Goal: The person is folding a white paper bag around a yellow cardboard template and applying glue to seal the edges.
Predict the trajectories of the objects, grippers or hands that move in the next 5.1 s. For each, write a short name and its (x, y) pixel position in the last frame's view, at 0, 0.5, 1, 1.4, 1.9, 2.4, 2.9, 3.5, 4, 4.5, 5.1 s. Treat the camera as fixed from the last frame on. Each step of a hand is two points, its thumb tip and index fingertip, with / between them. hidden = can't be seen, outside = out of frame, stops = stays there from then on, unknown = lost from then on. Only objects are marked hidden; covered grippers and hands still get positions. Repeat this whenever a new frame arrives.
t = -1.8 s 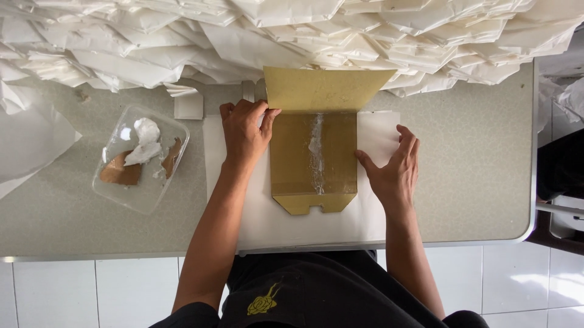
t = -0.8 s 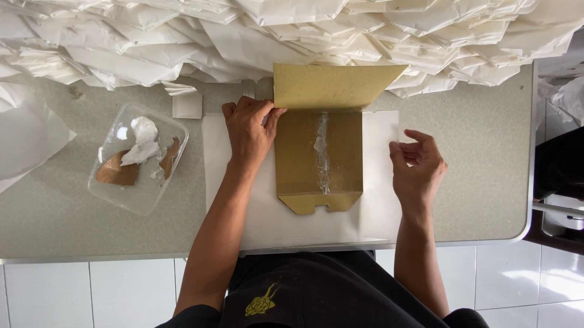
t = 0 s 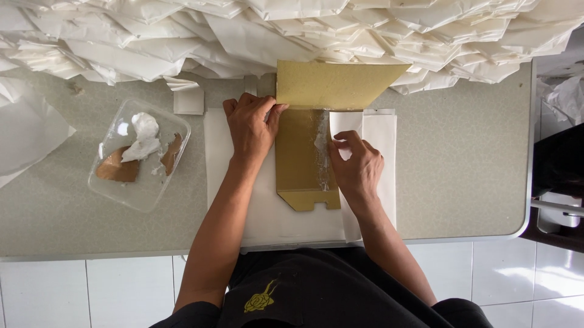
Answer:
yellow cardboard template: (320, 123) (320, 122) (322, 112) stops
left hand: (287, 101)/(276, 111) (286, 103)/(275, 111) (319, 143)/(333, 135) (330, 152)/(330, 139) (328, 152)/(328, 140) (331, 152)/(330, 138) (330, 151)/(329, 138) (330, 153)/(330, 140) (331, 152)/(331, 138) (316, 141)/(311, 137) (312, 140)/(303, 137)
right hand: (332, 142)/(336, 139) (335, 142)/(335, 132) (331, 157)/(340, 140) (364, 136)/(368, 133) (366, 120)/(366, 122) (365, 170)/(366, 174) (364, 149)/(367, 155) (363, 127)/(367, 131) (364, 194)/(365, 197) (317, 162)/(330, 171) (204, 139)/(197, 140)

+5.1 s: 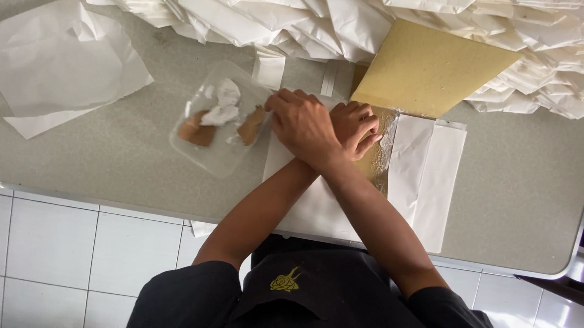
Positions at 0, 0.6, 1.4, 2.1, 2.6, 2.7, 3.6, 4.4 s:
clear plastic glue container: (222, 118) (245, 123) stops
left hand: (378, 136)/(370, 132) (377, 133)/(371, 131) (369, 100)/(362, 86) (368, 110)/(355, 77) stops
right hand: (280, 112)/(272, 111) (245, 132)/(252, 115) (410, 133)/(408, 117) (393, 134)/(400, 118) (395, 133)/(402, 122) (396, 131)/(399, 121) (395, 129)/(400, 123) (391, 137)/(396, 135)

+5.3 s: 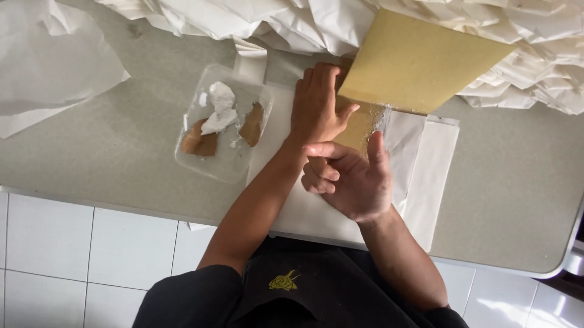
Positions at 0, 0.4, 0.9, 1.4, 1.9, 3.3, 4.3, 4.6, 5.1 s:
yellow cardboard template: (385, 105) (385, 105) (385, 105) (385, 105) (385, 105) (376, 122) (384, 103) stops
left hand: (356, 108)/(338, 76) (354, 109)/(339, 74) (351, 109)/(337, 75) (354, 115)/(338, 79) (350, 108)/(334, 74) (346, 106)/(330, 106) (347, 108)/(346, 92) stops
right hand: (380, 134)/(307, 146) (328, 144)/(279, 154) (207, 149)/(223, 121) (340, 115)/(265, 132) (415, 147)/(397, 118) (400, 143)/(391, 120) (387, 149)/(385, 129) (386, 149)/(381, 140) (383, 149)/(386, 149)

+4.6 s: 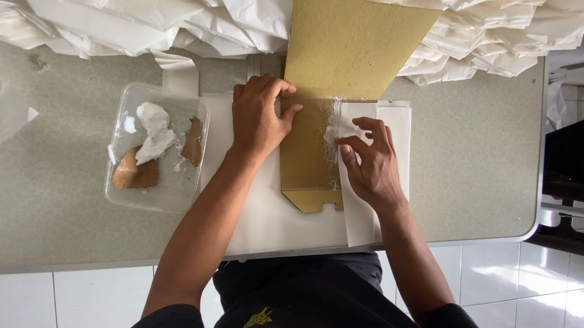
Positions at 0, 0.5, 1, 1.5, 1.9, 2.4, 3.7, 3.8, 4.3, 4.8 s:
right hand: (343, 145)/(338, 136) (338, 144)/(344, 144) (330, 147)/(341, 139) (327, 139)/(339, 129) (332, 153)/(342, 154) (330, 144)/(340, 135) (328, 146)/(338, 145) (328, 153)/(342, 161) (315, 151)/(332, 159) (153, 191)/(168, 150)

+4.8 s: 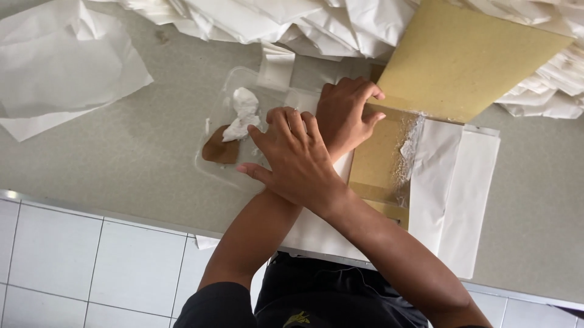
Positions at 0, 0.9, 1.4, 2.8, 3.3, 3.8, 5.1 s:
right hand: (238, 169)/(256, 133) (474, 159)/(384, 153) (405, 193)/(418, 167) (402, 182)/(413, 170) (407, 180)/(410, 174) (430, 204)/(407, 197) (235, 159)/(251, 137)

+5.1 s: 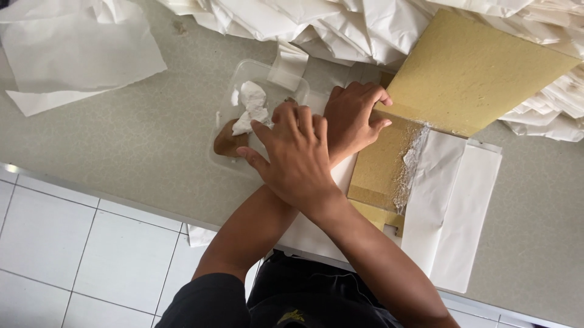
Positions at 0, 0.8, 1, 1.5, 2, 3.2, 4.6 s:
right hand: (241, 149)/(258, 129) (410, 218)/(421, 195) (413, 220)/(421, 198) (397, 220)/(409, 200) (396, 218)/(406, 200) (395, 224)/(409, 202) (382, 238)/(396, 233)

